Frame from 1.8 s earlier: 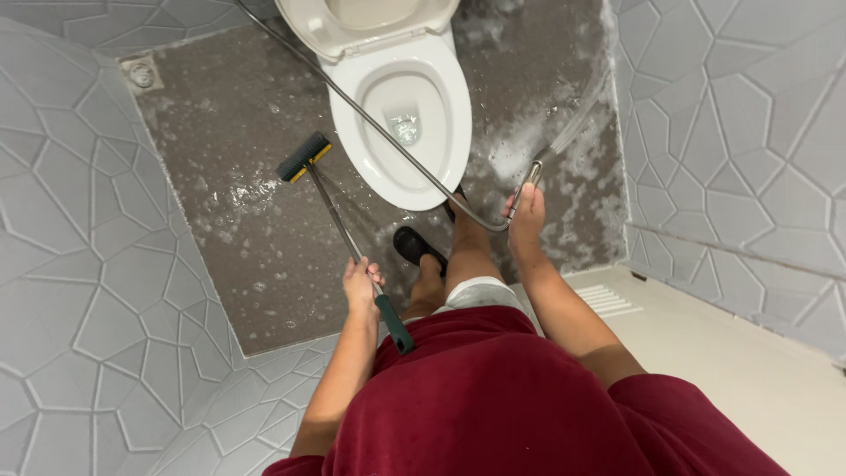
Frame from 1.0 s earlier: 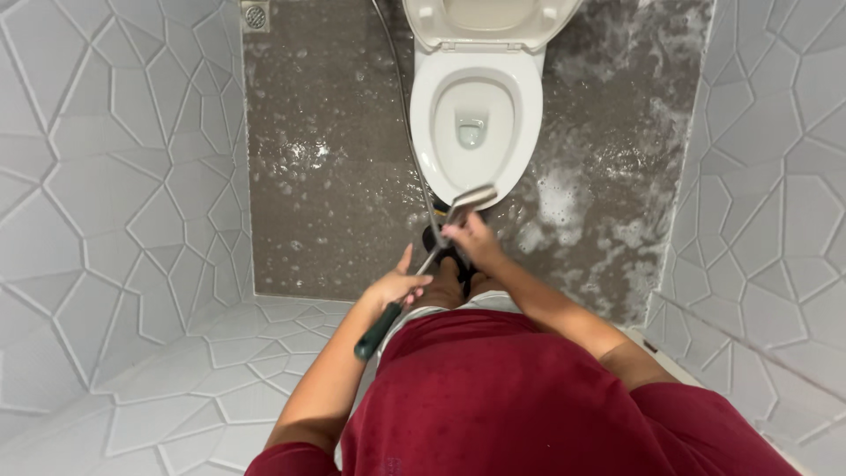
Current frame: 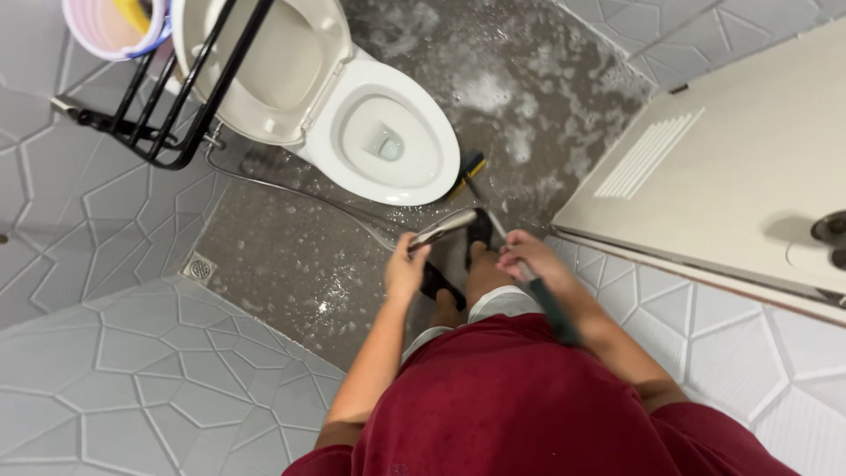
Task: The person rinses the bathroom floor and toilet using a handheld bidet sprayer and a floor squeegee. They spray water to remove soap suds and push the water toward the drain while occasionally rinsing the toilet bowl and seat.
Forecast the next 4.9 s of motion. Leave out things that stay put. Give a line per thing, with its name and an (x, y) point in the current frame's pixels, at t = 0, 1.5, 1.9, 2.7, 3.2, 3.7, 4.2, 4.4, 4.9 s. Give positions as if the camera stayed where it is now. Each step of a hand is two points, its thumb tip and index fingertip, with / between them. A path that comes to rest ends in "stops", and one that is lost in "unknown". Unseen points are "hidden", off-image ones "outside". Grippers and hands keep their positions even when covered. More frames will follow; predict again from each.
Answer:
long-handled floor squeegee brush: (504, 238) (476, 190) (393, 351) (574, 161) (536, 208) (336, 365) (439, 264) (539, 176) (557, 159)
chrome handheld bidet sprayer: (442, 229) (372, 222) (350, 288) (381, 245) (371, 253) (316, 252) (339, 225) (366, 200) (371, 193)
left hand: (428, 247)/(417, 237) (359, 247)/(348, 243) (333, 303)/(325, 293) (371, 262)/(370, 251) (356, 268)/(355, 259) (293, 269)/(296, 257) (324, 240)/(329, 226) (347, 224)/(349, 212) (357, 213)/(360, 198)
right hand: (509, 252)/(511, 244) (462, 247)/(471, 231) (347, 442)/(366, 422) (541, 209)/(564, 193) (499, 258)/(521, 240) (281, 436)/(310, 422) (399, 312)/(422, 300) (503, 214)/(525, 207) (512, 214)/(535, 198)

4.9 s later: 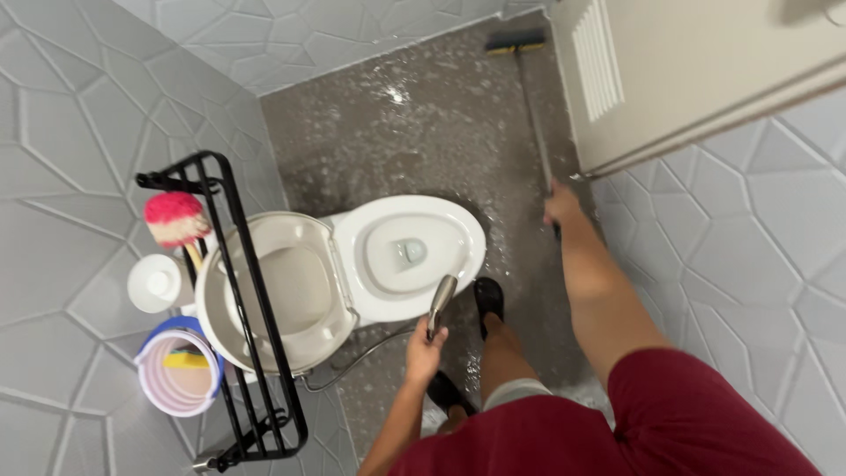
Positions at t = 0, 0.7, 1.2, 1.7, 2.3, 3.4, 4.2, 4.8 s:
long-handled floor squeegee brush: (538, 136) (548, 457) (493, 205) (478, 110) (547, 411) (416, 132) (567, 415) (494, 305)
chrome handheld bidet sprayer: (439, 305) (423, 364) (402, 331) (403, 298) (433, 360) (401, 327) (427, 362) (410, 364)
left hand: (445, 330)/(435, 317) (423, 395)/(417, 384) (409, 357)/(401, 345) (413, 321)/(406, 317) (436, 389)/(429, 375) (413, 348)/(406, 346) (434, 391)/(424, 374) (421, 395)/(412, 384)
right hand: (551, 207)/(554, 177) outside (510, 278)/(514, 250) (493, 162)/(492, 153) outside/(575, 463) (438, 171)/(441, 151) outside (545, 385)/(543, 350)

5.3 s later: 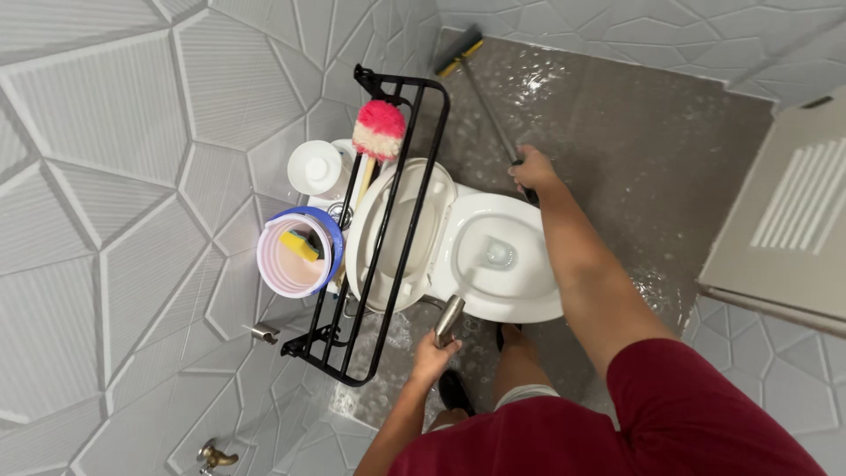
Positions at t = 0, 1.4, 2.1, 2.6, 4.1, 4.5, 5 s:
long-handled floor squeegee brush: (498, 123) outside (751, 227) (686, 289) outside outside (639, 197)
chrome handheld bidet sprayer: (447, 320) (473, 415) (498, 360) (490, 362) (441, 399) (447, 382) (465, 327)
left hand: (460, 342)/(451, 339) (464, 438)/(462, 422) (501, 381)/(500, 357) (492, 380)/(494, 357) (431, 421)/(429, 409) (439, 407)/(439, 392) (474, 349)/(466, 343)
right hand: (513, 172)/(517, 153) outside (723, 267)/(719, 271) (654, 350)/(670, 330) outside outside (625, 258)/(642, 236)

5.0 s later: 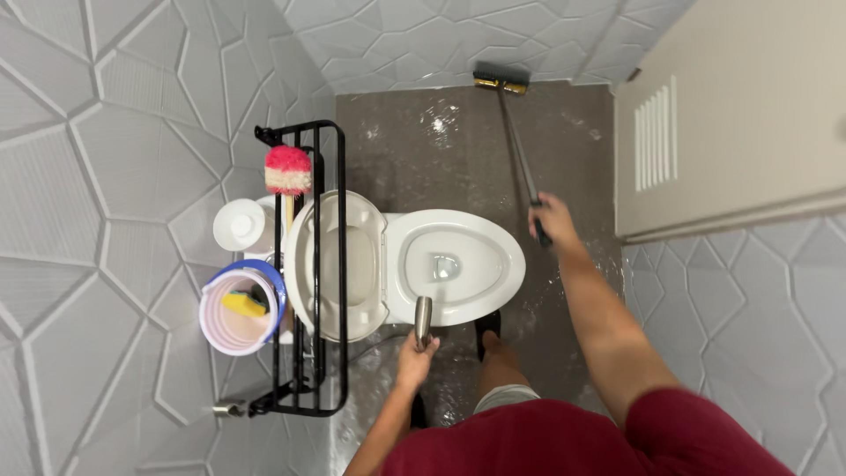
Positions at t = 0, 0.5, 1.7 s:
long-handled floor squeegee brush: (521, 159) (533, 221) (409, 147)
chrome handheld bidet sprayer: (423, 323) (448, 321) (423, 331)
left hand: (437, 340)/(429, 339) (462, 339)/(454, 336) (436, 343)/(424, 336)
right hand: (530, 210)/(537, 190) (558, 279)/(555, 273) (435, 181)/(434, 166)

